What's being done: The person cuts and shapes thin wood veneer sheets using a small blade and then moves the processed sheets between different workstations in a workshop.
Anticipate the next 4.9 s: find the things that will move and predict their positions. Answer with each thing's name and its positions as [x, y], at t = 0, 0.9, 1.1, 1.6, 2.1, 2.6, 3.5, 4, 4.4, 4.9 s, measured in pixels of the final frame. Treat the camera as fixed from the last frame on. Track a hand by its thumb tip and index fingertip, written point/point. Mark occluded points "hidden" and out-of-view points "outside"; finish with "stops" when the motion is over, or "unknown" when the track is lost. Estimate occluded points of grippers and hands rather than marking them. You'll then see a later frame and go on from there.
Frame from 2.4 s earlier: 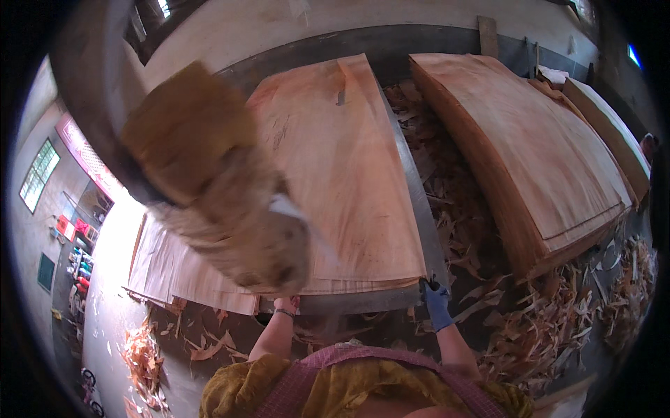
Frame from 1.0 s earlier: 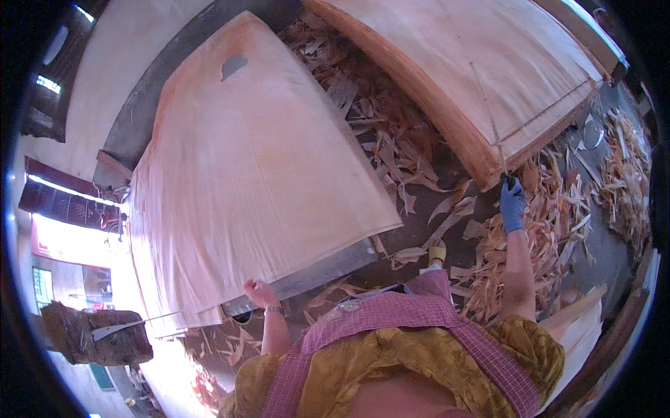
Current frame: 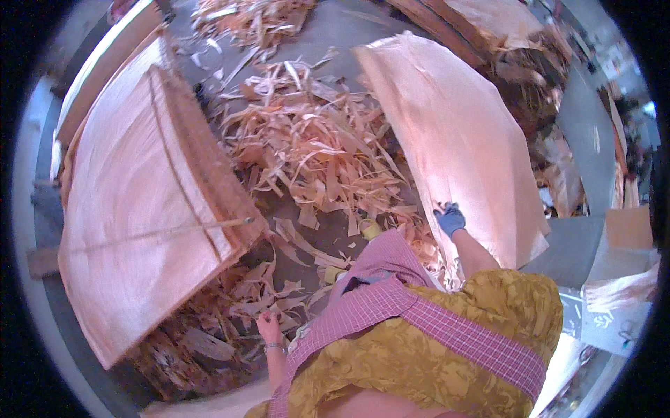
narrow rectangular veneer sheet: [461, 178] [459, 154] [447, 151] [220, 216] [194, 397] outside [251, 416] [251, 398] [242, 392] [247, 387]
left hand: [274, 313]/[270, 312] [436, 148]/[441, 163] [435, 139]/[434, 145] [136, 319]/[137, 314] outside unknown
right hand: [435, 209]/[447, 204] [467, 226]/[469, 221] [454, 245]/[455, 236] [291, 284]/[270, 265] [157, 332]/[136, 324] [202, 386]/[200, 387] outside outside outside outside

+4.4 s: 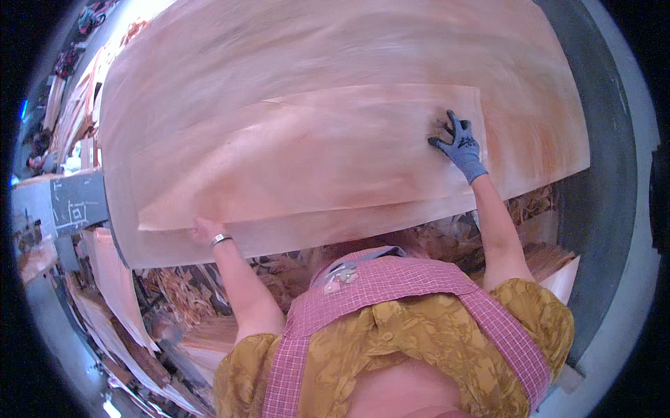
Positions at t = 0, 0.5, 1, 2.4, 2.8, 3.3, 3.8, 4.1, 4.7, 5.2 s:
small cutting blade: [444, 127] [426, 118] [295, 139] [322, 116] [370, 92] [465, 129] [481, 190] [448, 148] [398, 156] [403, 159]
narrow rectangular veneer sheet: [325, 155] [316, 159] [316, 159] [316, 159] [316, 159] [316, 159] [316, 159] [316, 159] [293, 155] [296, 168]
left hand: [200, 210]/[197, 214] [303, 142]/[285, 123] [282, 142]/[279, 130] [301, 140]/[266, 124] [312, 133]/[296, 107] [413, 112]/[406, 94] [453, 141]/[455, 121] [408, 139]/[389, 109] [243, 120]/[243, 103] [241, 138]/[240, 127]
right hand: [432, 142]/[449, 113] [423, 131]/[424, 116] [305, 152]/[308, 142] [335, 116]/[331, 112] [380, 93]/[376, 89] [472, 136]/[473, 130] [485, 203]/[487, 190] [447, 157]/[446, 148] [403, 157]/[403, 145] [412, 157]/[412, 145]

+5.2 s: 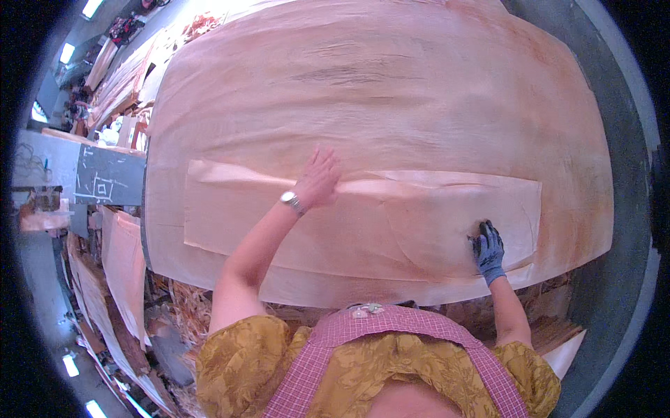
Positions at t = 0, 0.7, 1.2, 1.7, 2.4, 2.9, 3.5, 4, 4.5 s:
small cutting blade: [473, 239] [475, 237] [471, 220] [363, 193] [174, 245] [85, 220] [65, 226] [93, 262] [216, 350]
narrow rectangular veneer sheet: [361, 222] [326, 162] [309, 86] [320, 80] stops
oval veneer patch: [445, 232] [444, 230] [464, 228] stops
white tape strip: hidden hidden hidden hidden [65, 212] [80, 212] [100, 225] [86, 253] [197, 330]
left hand: [335, 190]/[335, 178] [309, 122]/[303, 121] [343, 168]/[347, 143] [233, 284]/[227, 273] [79, 222]/[83, 219] [86, 217]/[89, 216] [139, 247]/[145, 243] [74, 245]/[81, 234] [191, 323]/[200, 322]
right hand: [481, 239]/[484, 227] [477, 243]/[479, 234] [476, 232]/[480, 230] [367, 208]/[360, 193] [173, 252]/[177, 251] [88, 224]/[86, 219] [68, 231]/[70, 226] [90, 259]/[89, 257] [194, 336]/[205, 328]

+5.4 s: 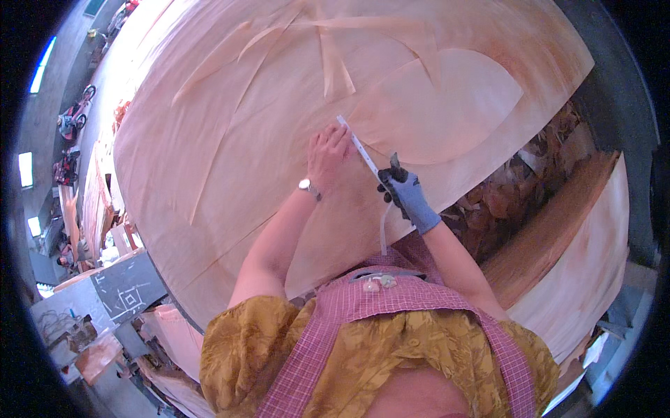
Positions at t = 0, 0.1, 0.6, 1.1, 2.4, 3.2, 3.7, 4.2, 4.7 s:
small cutting blade: [395, 164] [393, 159] [494, 58] [482, 68] [505, 92] [617, 135] [527, 104] [543, 106] [489, 138]
white tape strip: [375, 172] [376, 164] [475, 62] [473, 74] [496, 79] [616, 119] [518, 101] [543, 127] [487, 152]
small veneer offcut strip: hidden hidden hidden hidden [482, 63] [600, 135] hidden hidden hidden
left hand: [347, 144]/[343, 128] [353, 150]/[349, 132] [410, 116]/[410, 104] [456, 74]/[457, 56] [468, 78]/[462, 78] [496, 107]/[491, 98] [510, 123]/[514, 98] [514, 111]/[518, 98] [482, 158]/[483, 133]
right hand: [383, 176]/[380, 175] [387, 173]/[387, 172] [482, 69]/[479, 71] [478, 75]/[476, 79] [511, 100]/[512, 91] [610, 143]/[611, 139] [521, 108]/[516, 109] [542, 116]/[540, 118] [484, 148]/[480, 150]

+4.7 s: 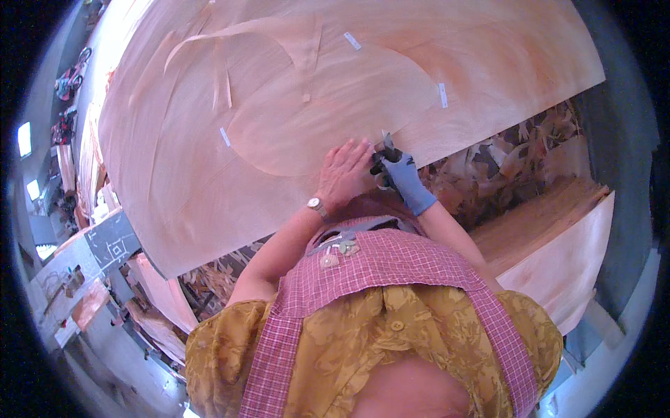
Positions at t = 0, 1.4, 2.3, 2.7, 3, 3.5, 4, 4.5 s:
small cutting blade: [388, 144] [424, 27] [372, 4] outside [257, 10] [256, 52] outside outside
narrow rectangular veneer sheet: [162, 73] [162, 73] [162, 73] [226, 132] [233, 116] [208, 123] [170, 98] [177, 77]
large veneer sheet with a hole: [272, 99] [242, 118] [137, 72] stops
white tape strip: [375, 162] [246, 225] [279, 290] [213, 210] [208, 196] [239, 268] [171, 215] [187, 207]
left hand: [363, 169]/[366, 143] [221, 153]/[202, 148] [250, 208]/[226, 201] [199, 135]/[185, 125] [194, 116]/[175, 110] [230, 187]/[201, 177] [133, 138]/[135, 138] [151, 120]/[149, 104]
right hand: [376, 155]/[375, 156] [427, 33]/[430, 19] [416, 72]/[416, 55] [345, 3]/outside [262, 7]/outside [260, 46]/[259, 42] outside outside

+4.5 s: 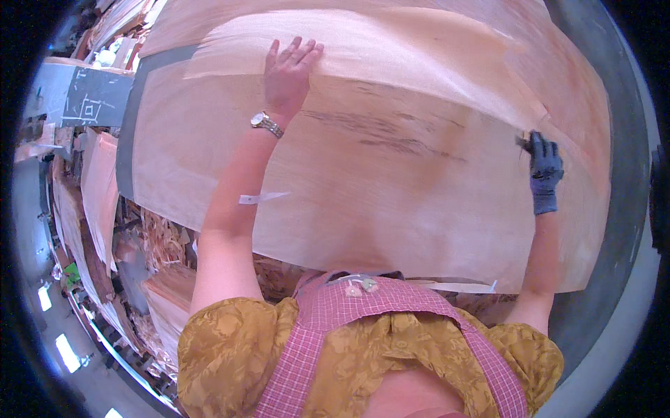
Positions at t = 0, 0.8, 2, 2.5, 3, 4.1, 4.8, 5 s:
small cutting blade: [523, 143] [452, 185] [396, 142] [456, 134] [410, 84] [443, 68] [397, 204] [383, 226]
narrow rectangular veneer sheet: [351, 47] [360, 76] [345, 83] [345, 83] [345, 83] [349, 73] [312, 139] [311, 153]
white tape strip: [260, 198] [272, 193] [304, 175] [304, 174] [316, 174] [334, 183] [248, 277] [223, 306]
left hand: [300, 62]/[319, 45] [288, 97]/[302, 81] [350, 84]/[322, 59] [351, 85]/[319, 51] [356, 87]/[341, 47] [402, 107]/[396, 87] [344, 194]/[352, 183] [304, 214]/[310, 214]
right hand: [537, 148]/[535, 131] [467, 188]/[463, 172] [405, 154]/[409, 146] [462, 142]/[460, 134] [416, 87]/[417, 85] [447, 76]/[453, 71] [393, 222]/[400, 216] [389, 232]/[393, 219]

